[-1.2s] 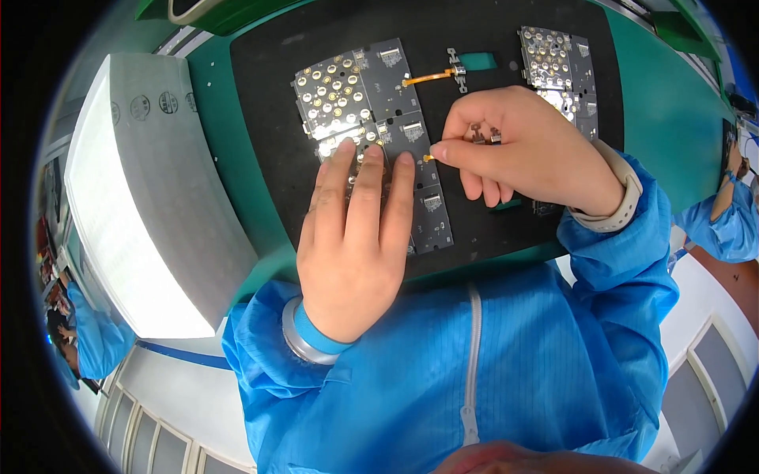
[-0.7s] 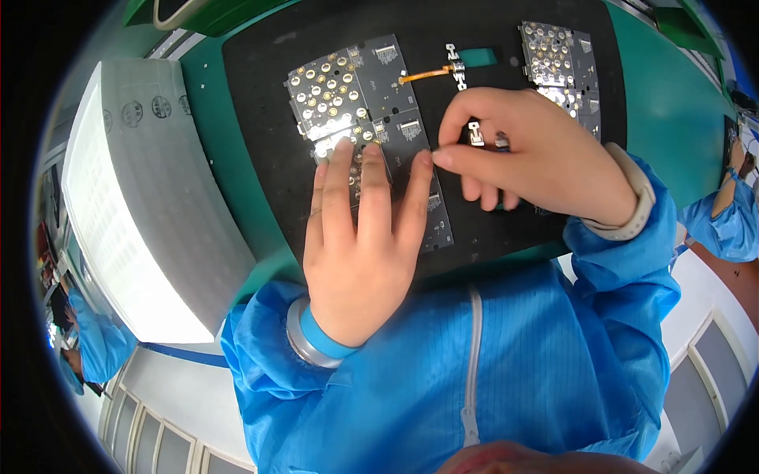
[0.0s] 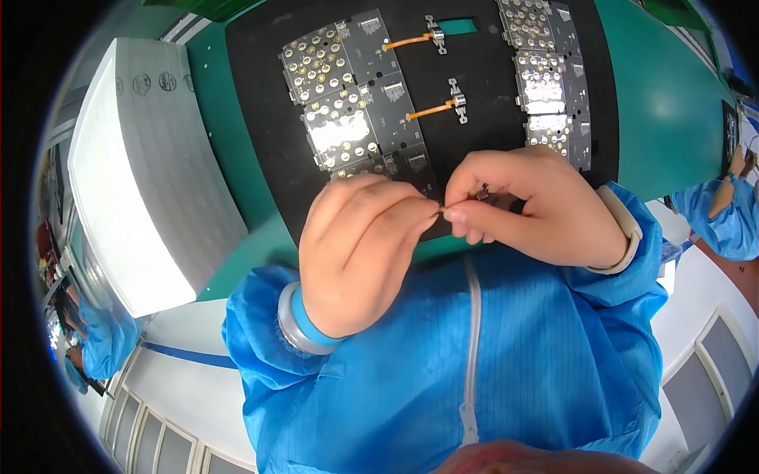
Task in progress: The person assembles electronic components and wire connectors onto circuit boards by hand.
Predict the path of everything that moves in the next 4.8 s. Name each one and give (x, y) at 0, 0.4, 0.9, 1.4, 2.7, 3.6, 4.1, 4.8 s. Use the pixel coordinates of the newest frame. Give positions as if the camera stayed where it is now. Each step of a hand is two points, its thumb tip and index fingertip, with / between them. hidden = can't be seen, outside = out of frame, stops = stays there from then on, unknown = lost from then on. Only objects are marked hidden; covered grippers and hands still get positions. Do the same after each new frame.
orange flex cable with metal connector: (471, 198) (467, 185) (465, 175) stops
left hand: (415, 228)/(423, 204) (400, 252)/(397, 222) (398, 226)/(406, 188) (390, 227)/(407, 188) outside outside outside outside
right hand: (457, 215)/(458, 209) (453, 205)/(466, 201) (445, 181)/(462, 186) (449, 182)/(463, 185) (558, 11)/(551, 12) (545, 8)/(538, 11) (534, 1)/(524, 6) (533, 1)/(523, 5)

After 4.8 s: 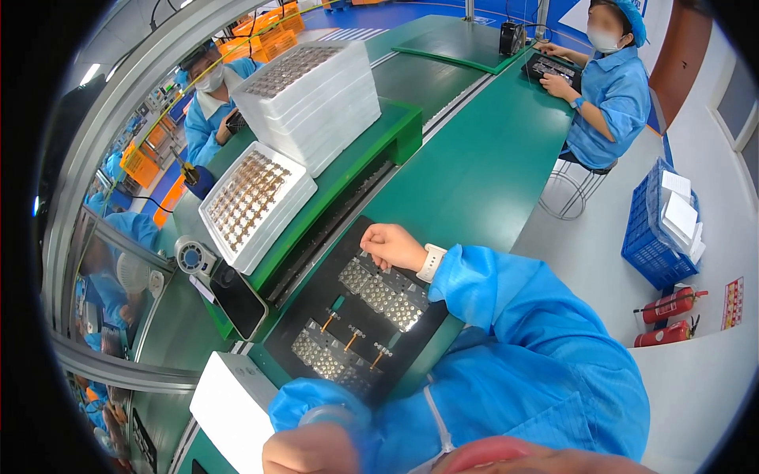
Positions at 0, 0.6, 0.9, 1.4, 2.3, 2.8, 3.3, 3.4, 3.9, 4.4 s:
right hand: (362, 245)/(364, 249) (362, 246)/(363, 250) (362, 246)/(363, 250) (361, 247)/(362, 251) (363, 247)/(365, 251) (363, 246)/(365, 251) (363, 247)/(364, 251) (363, 247)/(364, 251) (364, 248)/(366, 252) (346, 216)/(346, 209)

